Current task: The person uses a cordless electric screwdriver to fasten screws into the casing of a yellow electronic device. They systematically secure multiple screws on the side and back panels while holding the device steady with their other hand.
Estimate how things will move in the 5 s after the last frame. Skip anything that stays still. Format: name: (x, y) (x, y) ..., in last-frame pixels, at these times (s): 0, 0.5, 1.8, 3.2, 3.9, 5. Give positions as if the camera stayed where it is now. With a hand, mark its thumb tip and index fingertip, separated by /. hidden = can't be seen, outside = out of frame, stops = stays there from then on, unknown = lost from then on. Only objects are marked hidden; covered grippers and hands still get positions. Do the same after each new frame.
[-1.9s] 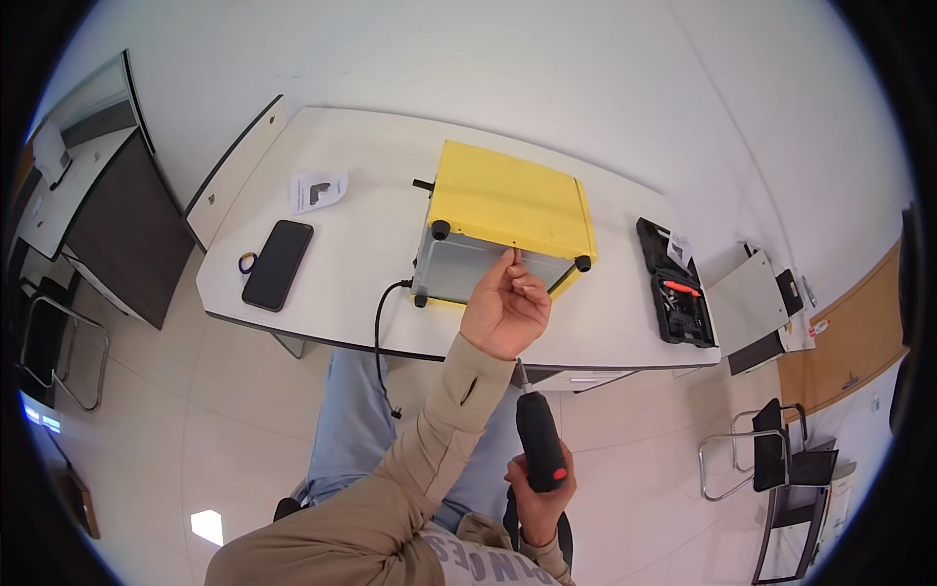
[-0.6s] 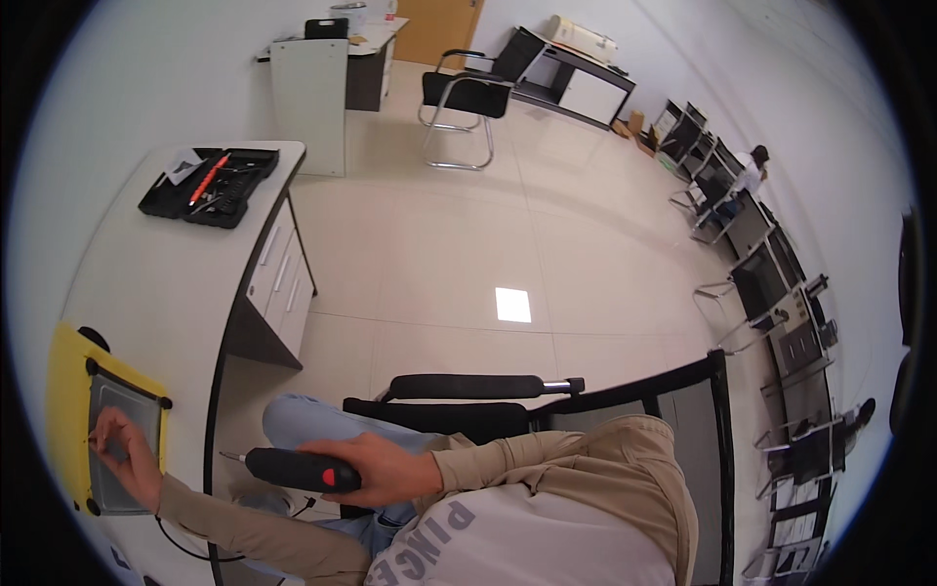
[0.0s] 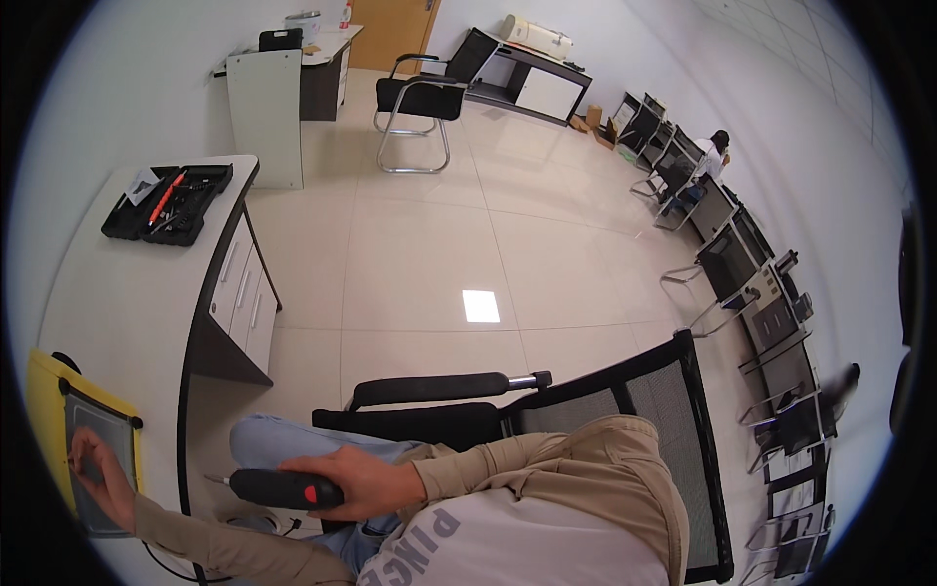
black cordless screwdriver: (284, 489) (285, 487) (296, 480) (291, 485) (271, 420) (61, 333)
small metal screw: hidden hidden (79, 452) (76, 454) hidden (150, 585)
left hand: (72, 461)/(74, 463) (74, 459)/(78, 461) (86, 453)/(84, 450) (88, 457)/(86, 456) (163, 579)/(161, 581) unknown
right hand: (318, 515)/(280, 467) (318, 513)/(281, 464) (326, 507)/(293, 468) (320, 511)/(286, 472) (293, 447)/(289, 439) (81, 372)/(76, 354)

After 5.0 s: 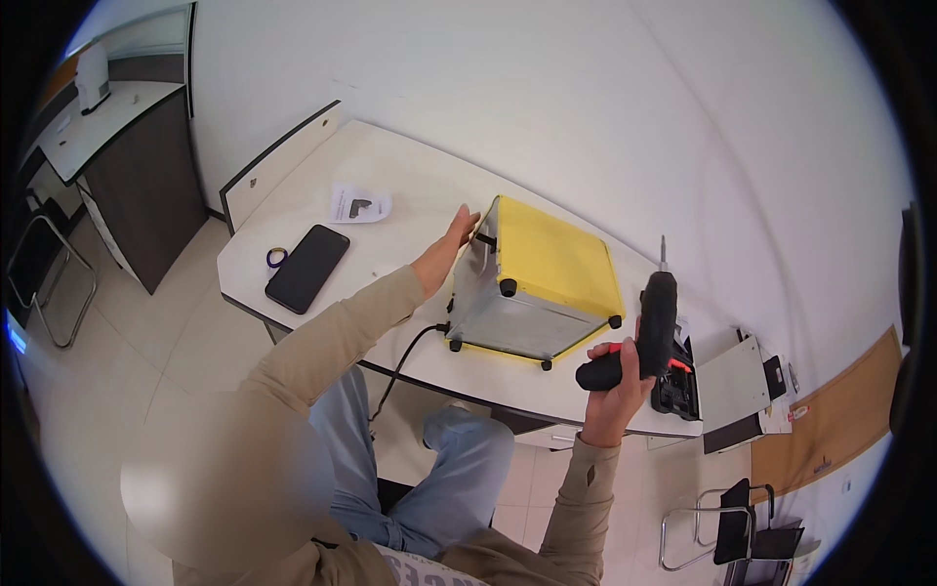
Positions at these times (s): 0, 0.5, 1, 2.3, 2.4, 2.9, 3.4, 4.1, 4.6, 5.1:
black cordless screwdriver: (656, 325) (636, 319) (636, 320) (626, 369) (619, 374) (602, 368) (597, 395) (604, 417) stops
yellow box-shaped appliance: (536, 280) (534, 278) (536, 280) (572, 307) (576, 309) (564, 314) (551, 317) (539, 306) stops
left hand: (466, 207)/(479, 215) (502, 247)/(496, 205) (471, 225)/(472, 224) (615, 265)/(586, 221) (630, 283)/(609, 230) (610, 322)/(626, 263) (571, 376)/(606, 344) (521, 197)/(516, 223) (532, 214)/(513, 216) (521, 194)/(515, 208)
right hand: (628, 344)/(635, 334) (609, 337)/(617, 325) (609, 340)/(617, 331) (618, 365)/(608, 362) (614, 366)/(604, 361) (596, 366)/(580, 357) (587, 401)/(579, 389) (585, 429)/(591, 404) (589, 419)/(593, 398) (585, 417)/(586, 398)

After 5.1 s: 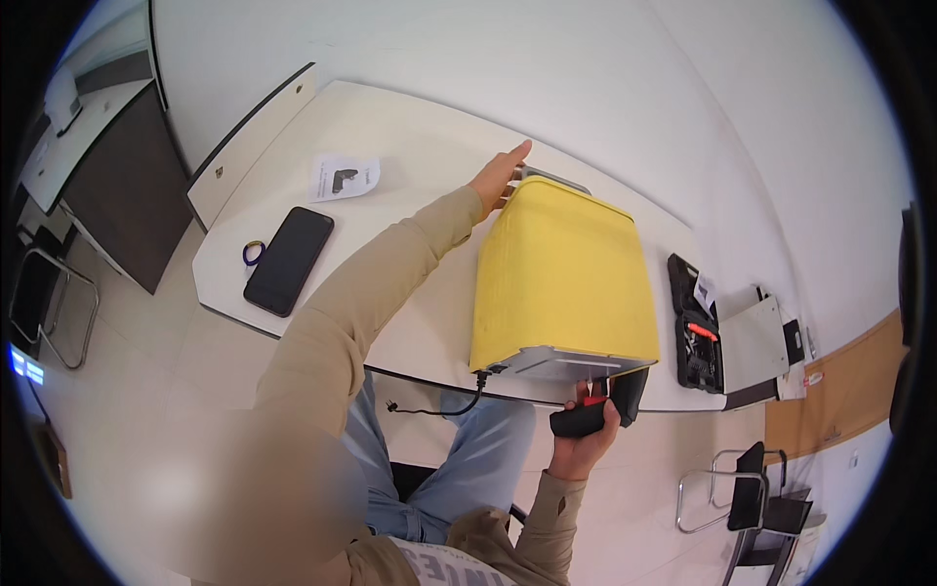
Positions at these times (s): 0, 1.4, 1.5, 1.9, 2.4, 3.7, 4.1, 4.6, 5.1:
black cordless screwdriver: (624, 398) (617, 379) (618, 374) (596, 435) (503, 448) (545, 433) (551, 433) (557, 440) (546, 439)
left hand: (532, 149)/(526, 163) (545, 170)/(537, 152) (542, 167)/(535, 159) (534, 157)/(526, 158) (582, 205)/(542, 161) (554, 158)/(535, 151) (542, 151)/(531, 147) (393, 125)/(385, 115) (337, 233)/(344, 221)
right hand: (610, 403)/(611, 378) (603, 387)/(600, 364) (604, 383)/(600, 360) (569, 451)/(567, 435) (467, 478)/(481, 460) (520, 449)/(528, 438) (527, 450)/(535, 440) (533, 456)/(529, 452) (521, 457)/(520, 451)

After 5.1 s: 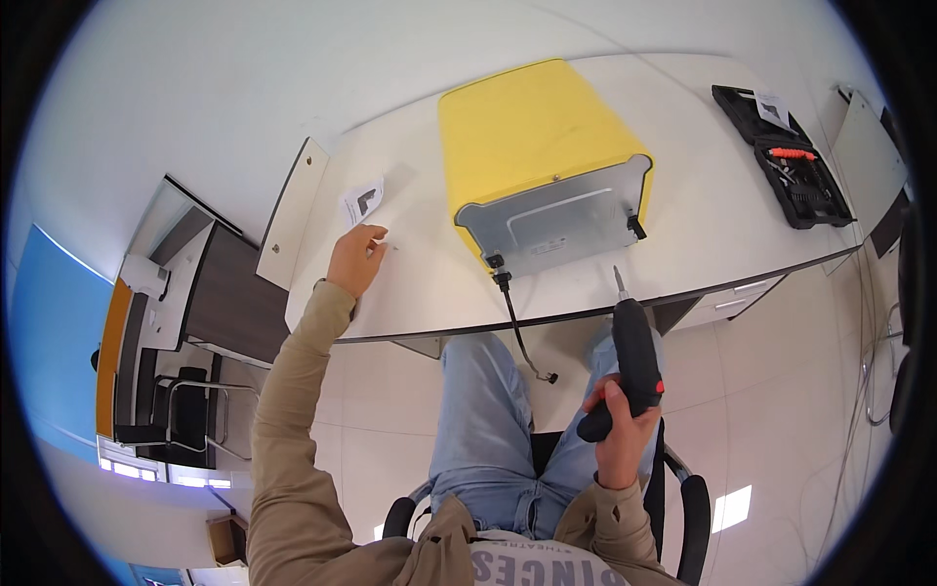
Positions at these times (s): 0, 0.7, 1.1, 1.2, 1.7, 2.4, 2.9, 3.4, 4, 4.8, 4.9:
black cordless screwdriver: (635, 356) (602, 369) (612, 369) (623, 365) (602, 387) (616, 407) (628, 408) (640, 350) (640, 330) (659, 318) (661, 316)
small metal screw: hidden hidden hidden hidden hidden (574, 302) (582, 313) (624, 237) (623, 223) (623, 217) (624, 214)
left hand: (380, 245)/(381, 233) (370, 198)/(371, 196) (345, 193)/(346, 184) (338, 194)/(342, 186) (479, 303)/(488, 291) (558, 298)/(574, 300) (571, 297)/(579, 303) (614, 238)/(627, 235) (617, 223)/(637, 225) (609, 288)/(623, 295) (583, 319)/(596, 311)
right hand: (609, 385)/(609, 379) (571, 403)/(575, 394) (575, 404)/(591, 383) (586, 400)/(602, 378) (575, 428)/(605, 379) (592, 449)/(621, 400) (609, 448)/(633, 399) (606, 391)/(637, 352) (607, 369)/(638, 331) (630, 355)/(650, 325) (634, 353)/(653, 324)

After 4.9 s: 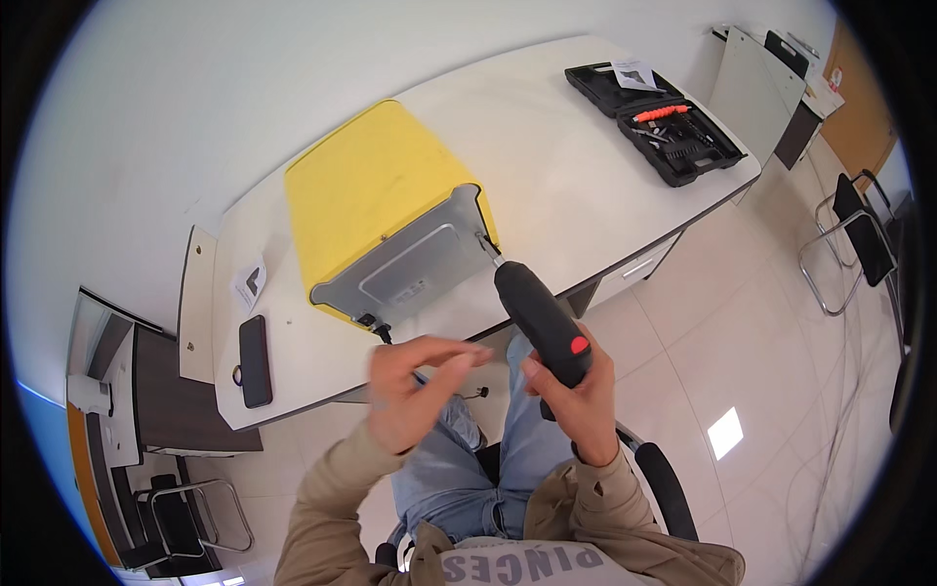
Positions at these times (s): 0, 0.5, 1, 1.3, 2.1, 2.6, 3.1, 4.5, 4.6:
black cordless screwdriver: (543, 322) (549, 314) (549, 312) (549, 312) (549, 318) (546, 319) (539, 332) (508, 320) (508, 321)
left hand: (454, 356)/(469, 342) (335, 160)/(313, 145) (339, 165)/(316, 148) (339, 164)/(315, 147) (338, 163)/(317, 147) (336, 164)/(317, 147) (337, 164)/(318, 146) (347, 166)/(324, 147) (347, 166)/(324, 147)
right hand: (524, 366)/(540, 331) (524, 359)/(543, 322) (521, 356)/(547, 313) (521, 356)/(548, 312) (524, 359)/(546, 318) (522, 360)/(544, 322) (513, 383)/(535, 335) (499, 369)/(532, 340) (498, 368)/(532, 343)

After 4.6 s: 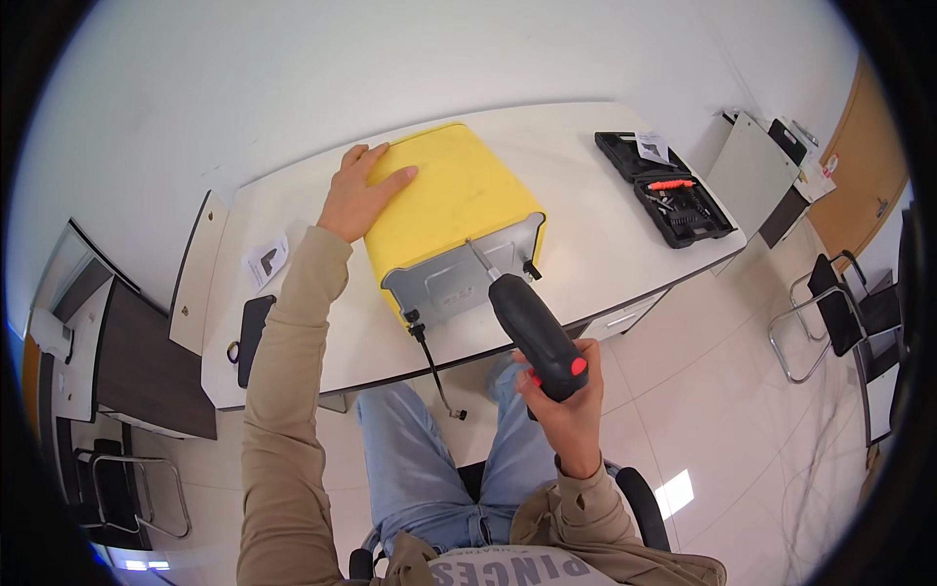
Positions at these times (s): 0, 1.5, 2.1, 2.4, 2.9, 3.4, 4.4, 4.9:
left hand: (411, 172)/(380, 149) (419, 176)/(386, 150) (420, 176)/(387, 149) (419, 177)/(386, 150) (419, 176)/(386, 150) (419, 176)/(386, 150) (450, 270)/(466, 245) (458, 250)/(472, 236)
right hand: (523, 376)/(555, 356) (534, 388)/(563, 314) (556, 379)/(573, 300) (555, 381)/(571, 305) (551, 382)/(570, 308) (552, 383)/(570, 309) (542, 380)/(568, 309) (538, 379)/(567, 308)

